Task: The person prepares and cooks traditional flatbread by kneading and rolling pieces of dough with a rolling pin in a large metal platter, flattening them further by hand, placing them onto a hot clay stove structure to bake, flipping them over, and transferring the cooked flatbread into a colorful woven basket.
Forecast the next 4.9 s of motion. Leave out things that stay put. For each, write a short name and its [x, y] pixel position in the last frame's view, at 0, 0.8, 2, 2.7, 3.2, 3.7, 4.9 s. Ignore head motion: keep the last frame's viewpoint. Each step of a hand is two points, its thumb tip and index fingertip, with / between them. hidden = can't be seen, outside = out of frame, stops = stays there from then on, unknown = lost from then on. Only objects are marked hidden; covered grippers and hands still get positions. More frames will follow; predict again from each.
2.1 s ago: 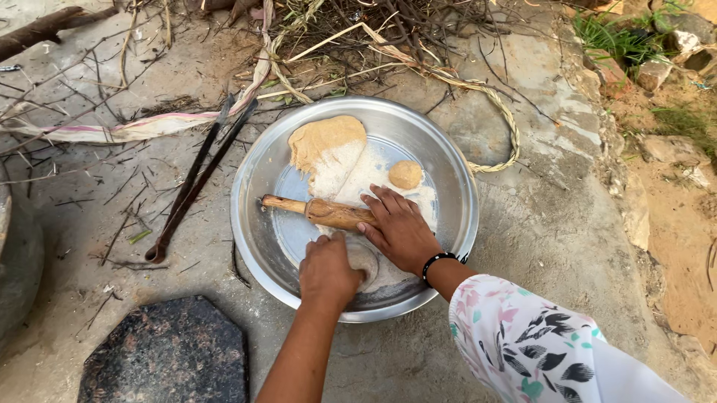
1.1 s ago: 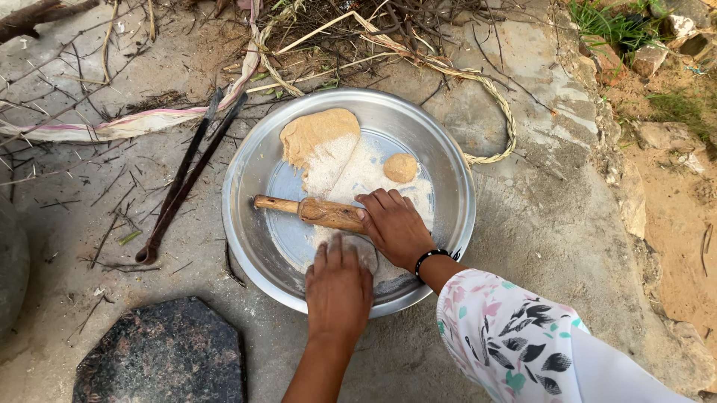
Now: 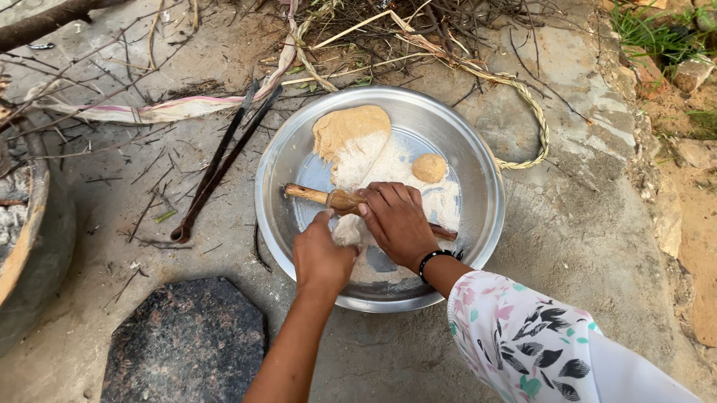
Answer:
small flattened dough disc: [348, 232] [158, 358] hidden hidden hidden [128, 376] outside
wooden rolling pin: [361, 207] [370, 228] stops
left hand: [353, 249]/[328, 216] [158, 378]/[148, 341] [214, 338]/[178, 302] [214, 342]/[184, 304] [201, 356]/[164, 318] [134, 390]/[122, 374] [220, 381]/[179, 331]
right hand: [362, 210]/[359, 195] [112, 292]/[146, 313] outside/[100, 359] outside/[93, 365] outside/[67, 373] [47, 376]/[27, 340] outside/[93, 396]

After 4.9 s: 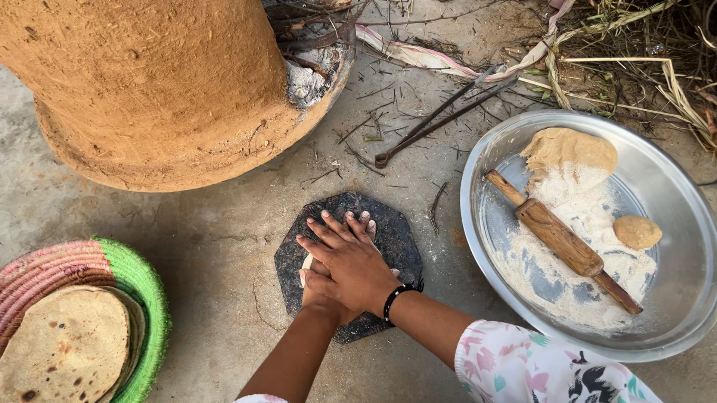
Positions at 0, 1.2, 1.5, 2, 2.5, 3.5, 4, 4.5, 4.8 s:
small flattened dough disc: [310, 266] [332, 260] [338, 259] hidden hidden hidden [336, 290] [347, 255] [338, 250]
left hand: [379, 283]/[368, 229] [334, 259]/[327, 249] [327, 298]/[338, 268] [367, 271]/[362, 215] [369, 271]/[365, 217] [365, 272]/[357, 225] [349, 273]/[318, 246] [321, 281]/[347, 265] [356, 282]/[364, 257]
right hand: [302, 277]/[301, 238] [307, 227]/[305, 196] [317, 224]/[313, 195] [306, 264]/[314, 224] [308, 260]/[308, 226] [308, 274]/[306, 238] [319, 237]/[315, 206] [346, 192]/[339, 171] [335, 205]/[329, 185]

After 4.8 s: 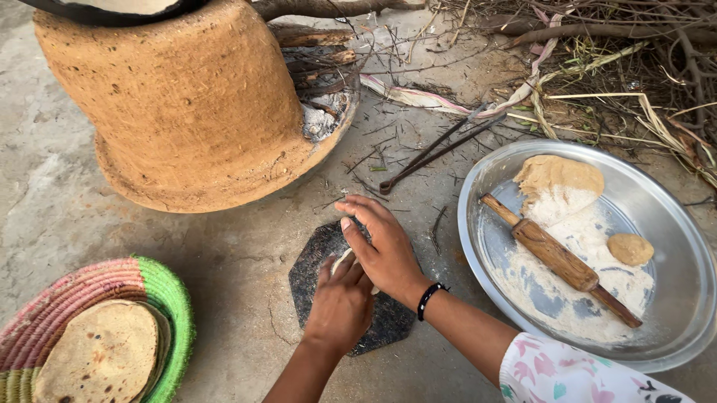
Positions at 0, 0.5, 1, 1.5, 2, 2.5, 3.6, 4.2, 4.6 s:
small flattened dough disc: [347, 266] hidden hidden hidden hidden [341, 288] [320, 283] [334, 287] [345, 291]
left hand: [364, 295]/[371, 272] [393, 283]/[389, 237] [405, 286]/[393, 243] [395, 291]/[389, 245] [377, 294]/[358, 257] [342, 309]/[352, 273] [372, 301]/[368, 247] [369, 298]/[354, 251] [357, 306]/[327, 268]
right hand: [344, 222]/[339, 205] [332, 264]/[331, 241] [337, 279]/[335, 245] [335, 278]/[334, 241] [338, 244]/[338, 211] [339, 236]/[340, 207] [329, 277]/[322, 250] [325, 284]/[330, 246] [338, 258]/[338, 228]

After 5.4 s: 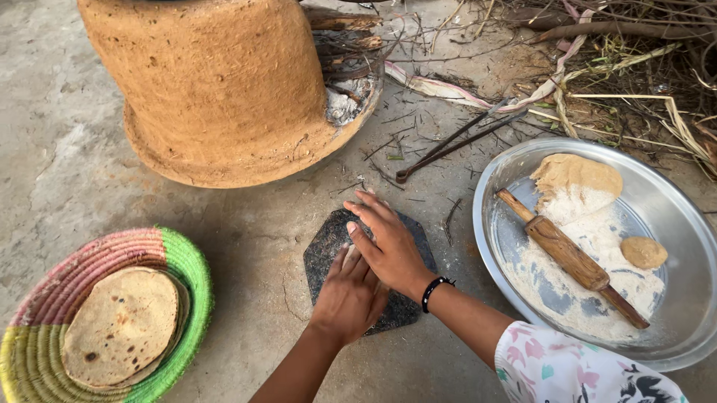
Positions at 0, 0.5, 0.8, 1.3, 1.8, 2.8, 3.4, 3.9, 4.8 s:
small flattened dough disc: [352, 256] [346, 266] [342, 271] [337, 280] [345, 277] [363, 269] hidden hidden hidden
left hand: [383, 290]/[378, 254] [392, 299]/[394, 254] [403, 300]/[398, 253] [399, 303]/[398, 253] [372, 281]/[356, 249] [368, 303]/[373, 272] [404, 288]/[398, 238] [403, 284]/[398, 235] [377, 291]/[374, 256]
right hand: [350, 227]/[346, 206] [332, 285]/[324, 260] [334, 278]/[327, 256] [335, 286]/[326, 257] [341, 263]/[341, 230] [363, 222]/[358, 201] [346, 272]/[333, 250] [341, 271]/[329, 249] [328, 282]/[330, 256]

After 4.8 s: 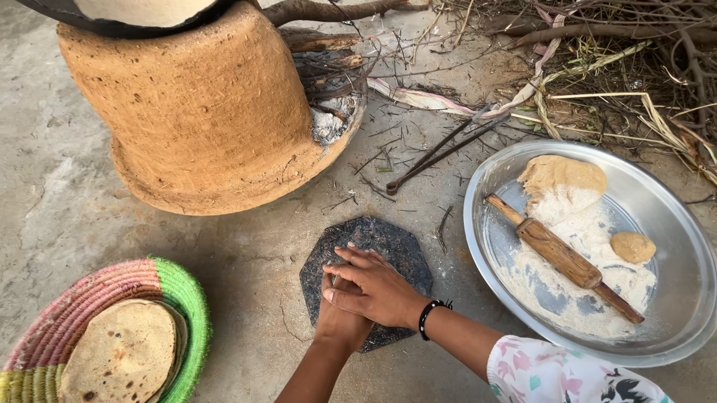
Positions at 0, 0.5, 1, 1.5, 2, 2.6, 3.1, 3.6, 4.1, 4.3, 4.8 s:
round flatbread with brown spots: [143, 10] [143, 10] [143, 10] [143, 10] [188, 1] outside outside outside outside outside outside
left hand: [378, 302]/[373, 265] [347, 278]/[346, 267] [264, 165]/[263, 160] [190, 17]/outside [244, 67]/[209, 68] [240, 52]/[225, 46] [227, 42]/[220, 31] outside outside outside outside
right hand: [328, 297]/[328, 270] [312, 270]/[307, 256] [279, 156]/[266, 145] outside outside outside outside outside outside outside outside

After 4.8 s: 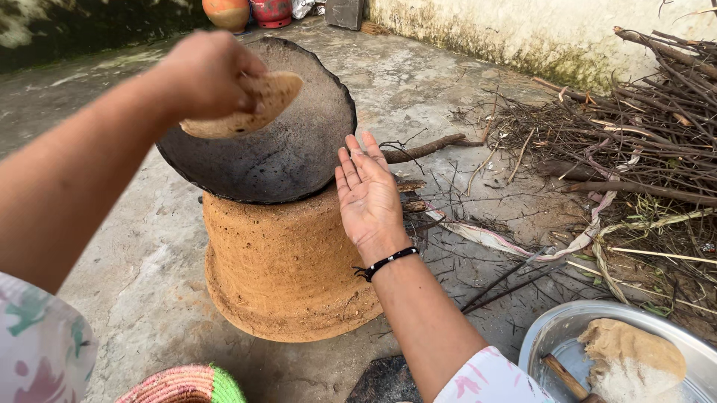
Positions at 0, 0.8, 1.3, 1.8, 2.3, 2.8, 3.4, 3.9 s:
round flatbread with brown spots: [242, 106] [287, 185] [292, 186] [288, 184] [281, 185] [278, 192] [278, 192] hidden
left hand: [260, 118]/[262, 95] [321, 170]/[306, 170] [294, 208]/[301, 173] [324, 194]/[306, 179] [311, 184]/[264, 173] [283, 177]/[288, 165] [492, 245]/[506, 245] [531, 342]/[549, 337]
right hand: [357, 154]/[363, 131] [357, 151]/[360, 124] [357, 150]/[361, 125] [359, 151]/[361, 127] [354, 148]/[346, 130] [359, 146]/[351, 143] [564, 266]/[531, 249] [604, 358]/[582, 338]

